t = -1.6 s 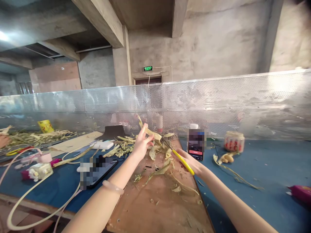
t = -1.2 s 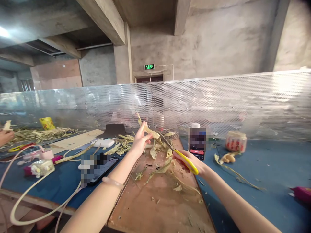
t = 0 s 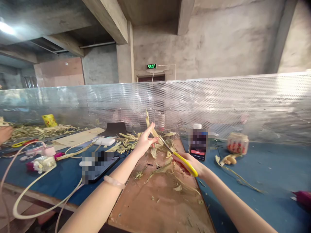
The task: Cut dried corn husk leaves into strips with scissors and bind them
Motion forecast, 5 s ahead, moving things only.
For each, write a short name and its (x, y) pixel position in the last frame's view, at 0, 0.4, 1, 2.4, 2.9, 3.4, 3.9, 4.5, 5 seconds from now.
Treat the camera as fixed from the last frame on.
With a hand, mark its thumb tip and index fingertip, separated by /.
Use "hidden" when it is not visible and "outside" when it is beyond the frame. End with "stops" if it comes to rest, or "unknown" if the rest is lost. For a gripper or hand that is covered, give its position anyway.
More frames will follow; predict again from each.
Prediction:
left hand: (159, 138)/(154, 122) (159, 139)/(154, 122) (159, 139)/(153, 122) (159, 139)/(153, 121) (159, 140)/(154, 122) (159, 143)/(156, 123) stops

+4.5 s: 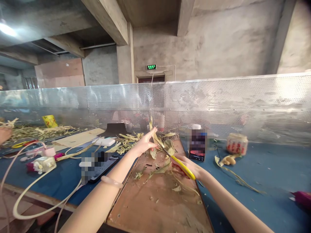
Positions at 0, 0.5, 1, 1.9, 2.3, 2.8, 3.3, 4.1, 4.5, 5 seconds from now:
yellow and red handled scissors: (176, 161) (177, 162) (183, 159) (197, 166) stops
dried corn husk leaf: (155, 135) (155, 135) (149, 133) (175, 138) (176, 138) (172, 138) (176, 142) (172, 135) (164, 134) (143, 133)
left hand: (159, 146)/(156, 126) (158, 145)/(155, 125) (154, 141)/(148, 123) (172, 149)/(169, 156) (171, 148)/(169, 156) (170, 149)/(168, 154) (172, 154)/(171, 157) (155, 139)/(152, 143) (143, 134)/(141, 139) (138, 132)/(136, 136)
right hand: (169, 159)/(175, 166) (171, 159)/(175, 164) (179, 160)/(183, 163) (174, 150)/(175, 155) (174, 151)/(176, 156) (175, 155)/(178, 159) (172, 152)/(178, 160) (185, 147)/(191, 155) (191, 144)/(194, 153) (205, 143)/(205, 150)

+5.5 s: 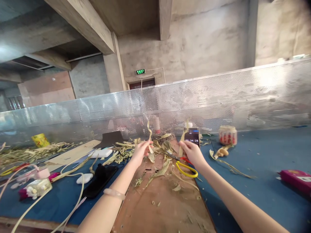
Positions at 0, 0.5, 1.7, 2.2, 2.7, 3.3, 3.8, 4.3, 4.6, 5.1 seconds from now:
dried corn husk leaf: (149, 133) (170, 147) (171, 146) (173, 147) (173, 146) (174, 146) (165, 139) (145, 141) (146, 138) (178, 144)
left hand: (150, 141)/(152, 143) (165, 150)/(168, 154) (169, 152)/(171, 156) (170, 154)/(171, 159) (171, 159)/(173, 157) (175, 157)/(178, 160) (156, 144)/(157, 144) (137, 135)/(141, 136) (138, 135)/(142, 135) (169, 150)/(169, 148)
right hand: (180, 143)/(180, 149) (169, 151)/(173, 158) (170, 151)/(173, 154) (172, 149)/(176, 153) (172, 150)/(177, 154) (173, 150)/(177, 152) (172, 154)/(174, 151) (185, 149)/(185, 146) (184, 150)/(183, 147) (172, 146)/(170, 147)

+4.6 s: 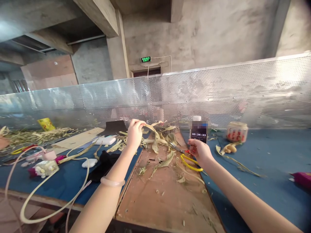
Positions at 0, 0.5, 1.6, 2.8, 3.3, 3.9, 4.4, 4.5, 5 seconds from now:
dried corn husk leaf: (151, 128) (185, 136) (182, 140) (186, 141) (181, 139) (180, 138) stops
left hand: (143, 124)/(147, 124) (176, 142)/(176, 140) (178, 146)/(182, 142) (181, 149)/(182, 146) (181, 150)/(182, 147) (179, 149)/(180, 148) (178, 151)/(182, 150) (178, 151)/(182, 151) (181, 150)/(184, 150)
right hand: (190, 143)/(189, 140) (180, 138)/(176, 139) (184, 136)/(185, 142) (188, 133)/(184, 141) (182, 137)/(181, 143) stops

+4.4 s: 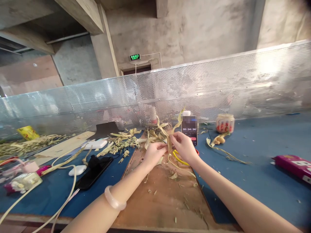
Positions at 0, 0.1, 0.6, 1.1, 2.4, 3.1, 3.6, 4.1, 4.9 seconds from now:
dried corn husk leaf: (170, 135) (170, 135) (171, 133) (171, 131) (174, 134) (175, 137) (175, 137) (173, 135) (150, 124)
left hand: (169, 148)/(173, 147) (169, 148)/(173, 148) (171, 147)/(174, 147) (171, 149)/(175, 147) (173, 152)/(177, 152) (173, 154)/(174, 153) (175, 156)/(172, 140) (174, 157)/(178, 149) (156, 138)/(156, 132)
right hand: (171, 136)/(171, 141) (171, 136)/(171, 141) (172, 136)/(172, 140) (171, 136)/(170, 139) (174, 135)/(178, 134) (176, 133)/(176, 134) (175, 135)/(177, 135) (174, 135)/(177, 135) (178, 156)/(183, 154)

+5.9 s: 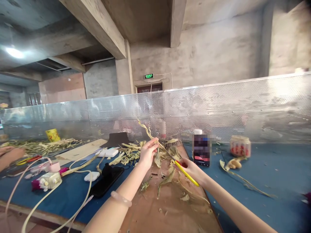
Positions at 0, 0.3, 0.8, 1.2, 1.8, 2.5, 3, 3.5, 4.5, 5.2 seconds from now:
dried corn husk leaf: (148, 133) (150, 133) (151, 134) (151, 134) (151, 135) (151, 135) (152, 135) (154, 134) (155, 135) (157, 135)
left hand: (159, 145)/(157, 138) (161, 146)/(159, 140) (162, 147)/(160, 141) (162, 147)/(160, 141) (161, 148)/(160, 142) (162, 148)/(160, 142) (162, 148)/(160, 142) (163, 149)/(162, 142) (164, 151)/(162, 142) (165, 152)/(163, 141)

